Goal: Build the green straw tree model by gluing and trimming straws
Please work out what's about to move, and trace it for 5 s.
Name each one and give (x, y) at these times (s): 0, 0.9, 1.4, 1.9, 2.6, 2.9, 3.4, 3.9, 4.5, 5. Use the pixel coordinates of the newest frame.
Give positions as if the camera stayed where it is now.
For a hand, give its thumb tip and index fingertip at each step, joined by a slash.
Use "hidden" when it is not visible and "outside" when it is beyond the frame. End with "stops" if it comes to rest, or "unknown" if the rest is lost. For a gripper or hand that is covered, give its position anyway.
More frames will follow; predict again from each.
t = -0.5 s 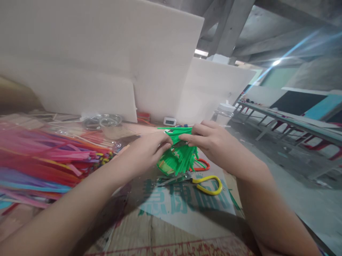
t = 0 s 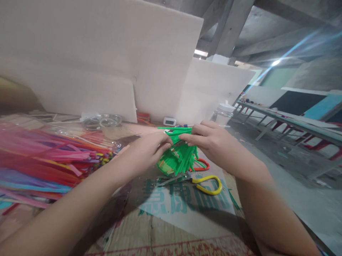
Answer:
green straw tree model: (177, 151) (166, 149) (146, 147) (147, 145) (146, 145) (146, 146) stops
blue hot glue gun: hidden (185, 130) (185, 130) (185, 130) (185, 130) (183, 130) (216, 118) hidden (198, 143) (201, 144)
short green straw piece: hidden (191, 158) (191, 158) (186, 151) (169, 174) stops
left hand: (170, 144)/(169, 148) (170, 139)/(164, 121) (154, 128)/(152, 119) (151, 124)/(153, 117) (152, 126)/(151, 120) (153, 129)/(151, 119) (154, 126)/(153, 121) stops
right hand: (193, 141)/(179, 139) (175, 139)/(179, 145) (192, 148)/(190, 144) (185, 153)/(188, 157) (185, 138)/(187, 132) (183, 137)/(185, 133) (189, 128)/(186, 128) (177, 146)/(180, 151) (173, 148)/(171, 138) (174, 148)/(173, 140)

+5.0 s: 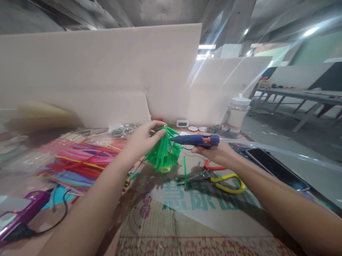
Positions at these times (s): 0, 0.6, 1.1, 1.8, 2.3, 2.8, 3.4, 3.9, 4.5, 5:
blue hot glue gun: (197, 141) (197, 141) (198, 140) (196, 142) (196, 144) stops
right hand: (188, 148)/(186, 140) (188, 149)/(187, 142) (188, 148)/(187, 141) (189, 152)/(186, 143) (191, 154)/(193, 150) (190, 155)/(189, 150) (189, 157)/(189, 152) (190, 155)/(193, 149) (190, 158)/(188, 147) (190, 157)/(189, 147)

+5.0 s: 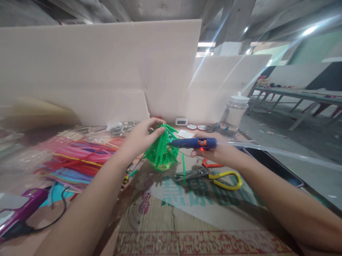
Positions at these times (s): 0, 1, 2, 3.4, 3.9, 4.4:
blue hot glue gun: (195, 143) (196, 140) (196, 143) (195, 145) (194, 147) (218, 112)
right hand: (188, 154)/(188, 145) (189, 149)/(189, 142) (189, 155)/(193, 151) (188, 155)/(193, 148) (188, 157)/(193, 149) (209, 118)/(206, 128)

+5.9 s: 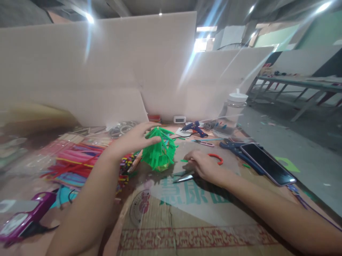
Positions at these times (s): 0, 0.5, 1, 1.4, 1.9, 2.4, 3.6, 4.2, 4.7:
green straw tree model: (159, 149) (169, 144) (174, 141) (176, 142) stops
short green straw piece: (186, 161) (188, 147) (199, 139) (196, 157) (195, 159) (193, 157) (191, 159) stops
left hand: (161, 139)/(162, 128) (169, 137)/(164, 124) (163, 115)/(164, 120) (175, 127)/(173, 120) (177, 129)/(177, 125) stops
right hand: (189, 160)/(187, 164) (186, 140)/(187, 144) (195, 141)/(195, 139) (187, 148)/(189, 156) (185, 149)/(186, 157) (183, 150)/(186, 155) (183, 150)/(184, 154) (180, 150)/(183, 153) (178, 152)/(182, 157)

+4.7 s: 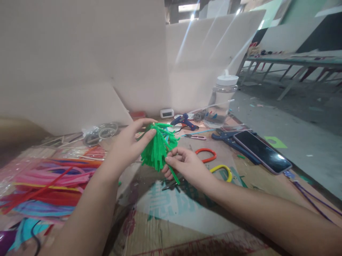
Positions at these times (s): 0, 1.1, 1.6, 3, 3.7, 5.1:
green straw tree model: (157, 147) (161, 152) (161, 151) (162, 149) (166, 153) (163, 150)
short green straw piece: (172, 168) (168, 172) (169, 170) (169, 172) (172, 176) (170, 174)
left hand: (156, 131)/(157, 125) (161, 138)/(166, 127) (162, 137)/(166, 128) (161, 134)/(165, 125) (169, 144)/(175, 133) (162, 135)/(165, 126)
right hand: (161, 157)/(168, 160) (171, 151)/(166, 148) (171, 152)/(165, 147) (191, 126)/(185, 137) (179, 134)/(177, 138) (186, 130)/(188, 135)

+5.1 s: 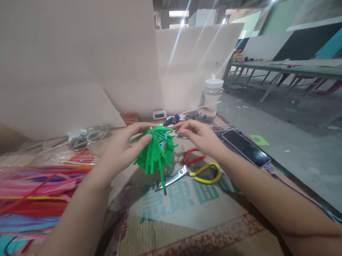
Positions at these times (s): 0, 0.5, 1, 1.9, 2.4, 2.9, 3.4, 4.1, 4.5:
left hand: (153, 136)/(157, 127) (149, 132)/(150, 124) (150, 132)/(152, 125) (154, 139)/(159, 128) (151, 133)/(153, 125) (173, 153)/(169, 129) (155, 137)/(159, 139) (170, 150)/(176, 148) (161, 138)/(161, 143)
right hand: (177, 130)/(179, 135) (218, 105)/(228, 118) (174, 148)/(170, 137) (174, 139)/(172, 137) (200, 107)/(201, 114) (183, 134)/(173, 130) (183, 136)/(161, 139) (195, 134)/(163, 123) (171, 147)/(168, 135)

